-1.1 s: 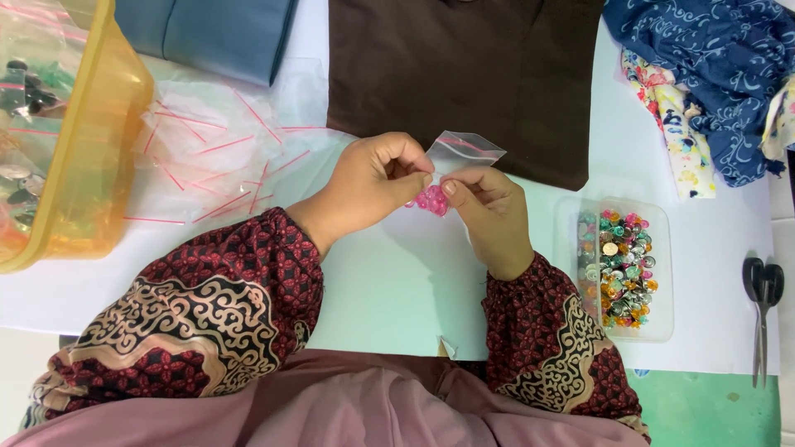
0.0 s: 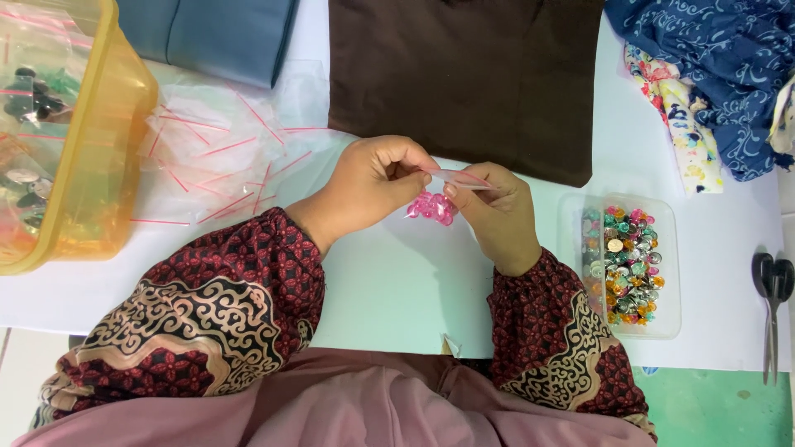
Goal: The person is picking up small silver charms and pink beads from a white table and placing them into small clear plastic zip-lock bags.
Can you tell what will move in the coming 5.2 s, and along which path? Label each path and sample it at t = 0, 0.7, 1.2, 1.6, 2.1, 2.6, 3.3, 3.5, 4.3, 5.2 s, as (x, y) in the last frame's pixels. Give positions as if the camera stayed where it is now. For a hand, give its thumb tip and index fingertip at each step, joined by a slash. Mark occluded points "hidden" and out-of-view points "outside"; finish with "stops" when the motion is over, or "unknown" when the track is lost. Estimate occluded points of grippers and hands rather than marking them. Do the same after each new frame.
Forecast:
small clear zip-lock bag of pink beads: (443, 195) (431, 190) (430, 189) (427, 187) (435, 189) (436, 181) (431, 172) (429, 170) (427, 200) (421, 211)
left hand: (424, 178)/(435, 174) (420, 177)/(427, 173) (421, 172)/(430, 174) (415, 163)/(424, 181) (414, 164)/(413, 188) (416, 165)/(423, 178) (408, 158)/(421, 157) (409, 183)/(415, 185) (410, 201)/(408, 196) (404, 190)/(403, 174)
right hand: (442, 189)/(444, 190) (448, 187)/(447, 182) (457, 179)/(453, 176) (469, 172)/(465, 173) (468, 173)/(466, 180) (468, 172)/(467, 175) (478, 162)/(473, 153) (443, 185)/(432, 184) (441, 203)/(436, 202) (437, 201)/(437, 183)

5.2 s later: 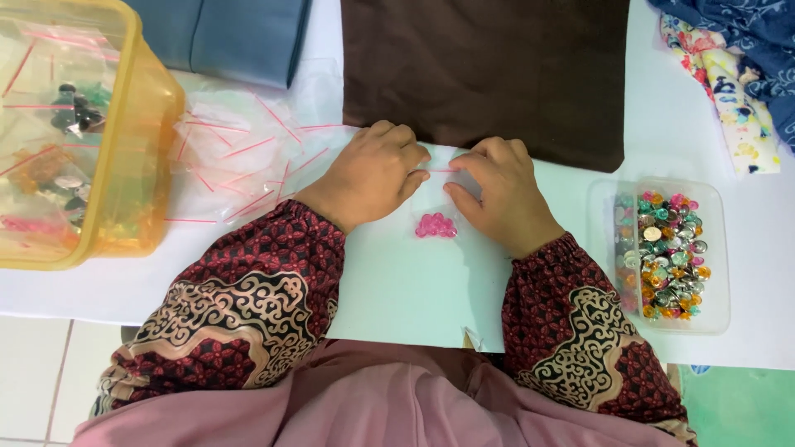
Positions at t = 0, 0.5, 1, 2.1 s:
left hand: (419, 178)/(418, 162) (417, 178)/(422, 170) (417, 179)/(417, 177) (413, 179)/(416, 186)

